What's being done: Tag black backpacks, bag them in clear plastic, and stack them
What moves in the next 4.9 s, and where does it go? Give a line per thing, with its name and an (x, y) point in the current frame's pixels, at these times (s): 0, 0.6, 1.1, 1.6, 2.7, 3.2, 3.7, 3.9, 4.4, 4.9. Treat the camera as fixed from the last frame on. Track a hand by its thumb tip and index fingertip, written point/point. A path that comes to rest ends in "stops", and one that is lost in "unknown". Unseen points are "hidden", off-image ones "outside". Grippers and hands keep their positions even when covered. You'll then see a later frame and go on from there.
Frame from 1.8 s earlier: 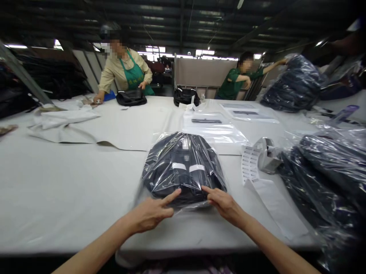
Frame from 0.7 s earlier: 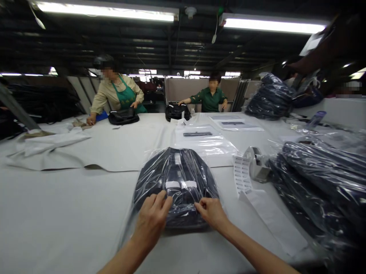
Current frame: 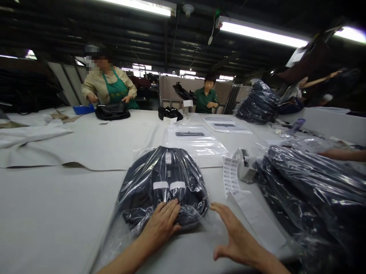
left hand: (177, 226)/(181, 209) (178, 225)/(181, 208) (170, 222)/(174, 208) (113, 258)/(119, 232) (105, 231)/(110, 242) (111, 219)/(106, 231) (144, 244)/(142, 248) (163, 227)/(167, 214) (167, 237)/(178, 210) (164, 237)/(177, 212)
right hand: (212, 241)/(210, 206) (240, 191)/(240, 199) (166, 214)/(165, 191) (163, 214)/(163, 214) (168, 214)/(166, 216) (161, 206)/(166, 210) (162, 205)/(165, 210) (162, 200)/(165, 205) (189, 176)/(180, 183) (187, 210)/(179, 210)

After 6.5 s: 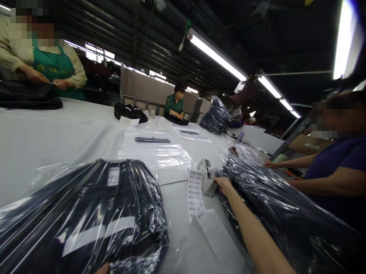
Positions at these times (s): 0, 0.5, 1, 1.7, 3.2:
black backpack in clear plastic bag: hidden hidden (90, 247) (80, 251) (79, 248)

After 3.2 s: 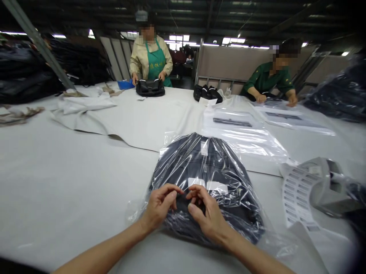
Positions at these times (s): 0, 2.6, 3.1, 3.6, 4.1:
black backpack in clear plastic bag: (202, 185) hidden hidden (206, 192) (203, 195)

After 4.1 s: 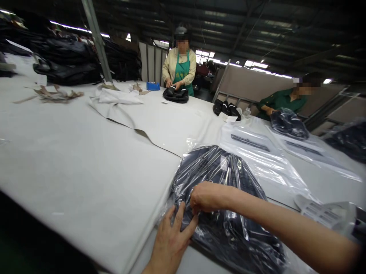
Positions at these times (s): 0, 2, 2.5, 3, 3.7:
black backpack in clear plastic bag: (223, 207) (212, 194) (220, 226) (220, 204) (214, 206)
right hand: (198, 209)/(197, 215) (254, 217)/(237, 210) (304, 259)/(286, 241) outside outside

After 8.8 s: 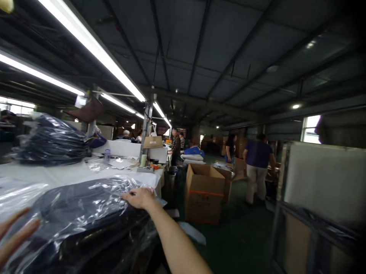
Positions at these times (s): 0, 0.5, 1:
black backpack in clear plastic bag: (83, 217) (92, 232) (92, 222)
right hand: (123, 194)/(130, 190) (129, 200)/(135, 202) (120, 205)/(127, 203)

